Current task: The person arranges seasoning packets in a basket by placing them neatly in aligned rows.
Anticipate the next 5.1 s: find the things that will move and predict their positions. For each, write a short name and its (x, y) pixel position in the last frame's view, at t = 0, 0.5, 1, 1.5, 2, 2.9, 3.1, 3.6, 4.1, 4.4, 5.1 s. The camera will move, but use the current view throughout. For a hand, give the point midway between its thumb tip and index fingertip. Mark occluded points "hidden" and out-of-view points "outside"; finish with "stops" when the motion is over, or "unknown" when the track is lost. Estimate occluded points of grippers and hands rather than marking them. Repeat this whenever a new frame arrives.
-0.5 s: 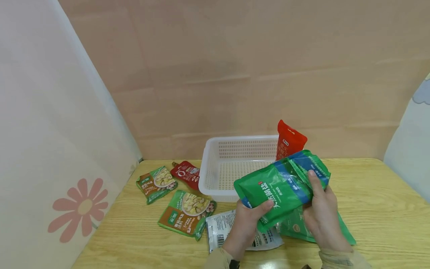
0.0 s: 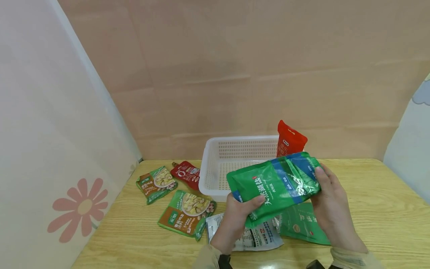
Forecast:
dark green salt pouch with blue band: (274, 187) (277, 193) (275, 195) (272, 194) (274, 188) (258, 176) (256, 176) (257, 195) (257, 196) (257, 197) (273, 186)
left hand: (267, 191) (262, 191) (261, 192) (257, 190) (240, 178) (246, 179) (241, 176) (247, 177) (248, 177) (248, 177) (253, 180)

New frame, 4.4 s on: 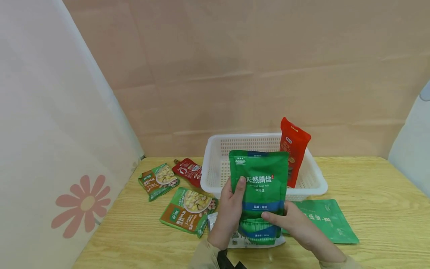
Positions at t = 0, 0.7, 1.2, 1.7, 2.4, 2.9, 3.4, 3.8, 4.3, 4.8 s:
dark green salt pouch with blue band: (259, 195) (275, 184) (310, 167) (307, 169) (306, 172) (311, 172) (321, 170) (335, 168) (334, 165) (306, 144)
left hand: (250, 175) (255, 177) (273, 187) (269, 188) (270, 190) (273, 191) (269, 186) (255, 186) (241, 200) (239, 198)
right hand: (265, 208) (276, 197) (300, 180) (309, 175) (303, 182) (308, 182) (317, 180) (330, 180) (328, 175) (304, 156)

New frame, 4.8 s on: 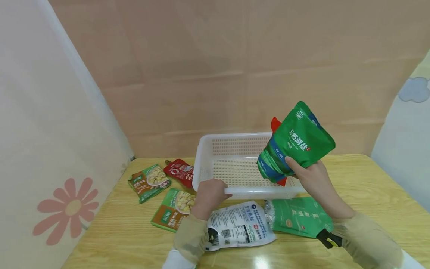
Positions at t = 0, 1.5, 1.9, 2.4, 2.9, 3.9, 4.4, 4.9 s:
dark green salt pouch with blue band: (296, 143) (258, 161) (259, 160) (260, 160) (261, 159) stops
right hand: (294, 155) (268, 169) (269, 174) (271, 172) (269, 170) (273, 166) (272, 171) (274, 177)

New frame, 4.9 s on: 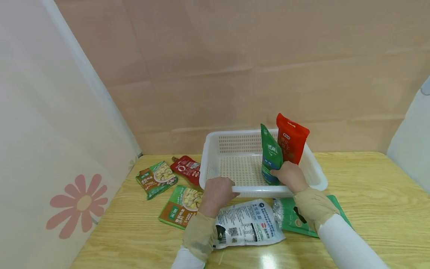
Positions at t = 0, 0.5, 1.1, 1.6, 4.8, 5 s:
light green salt pouch: (295, 217) (295, 217) (295, 217) (295, 217) hidden (315, 213)

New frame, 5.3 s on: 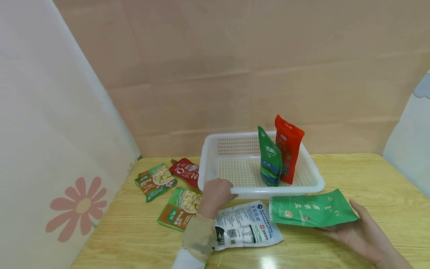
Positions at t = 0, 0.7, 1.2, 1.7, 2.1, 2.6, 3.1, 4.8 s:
light green salt pouch: (312, 210) (315, 215) (322, 216) (329, 226) (336, 222) (329, 219) (313, 222) (277, 183)
left hand: (237, 198) (237, 198) (237, 199) (241, 197) (251, 190) (274, 198) (283, 211) (274, 202)
right hand: (345, 201) (341, 210) (351, 213) (358, 224) (368, 223) (362, 214) (345, 212) unknown

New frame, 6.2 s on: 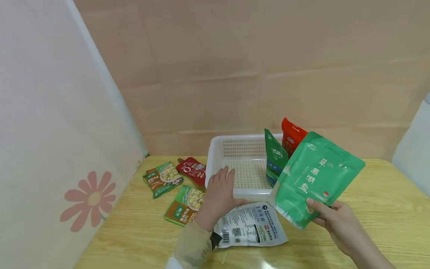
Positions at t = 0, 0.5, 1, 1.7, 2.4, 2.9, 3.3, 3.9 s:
light green salt pouch: (314, 179) (299, 145) (267, 143) (255, 157) (256, 161) (253, 161) (255, 159) (258, 157)
left hand: (246, 189) (237, 201) (236, 200) stops
right hand: (311, 200) (294, 169) (269, 163) (262, 173) (260, 183) (261, 184) (262, 182) (265, 179)

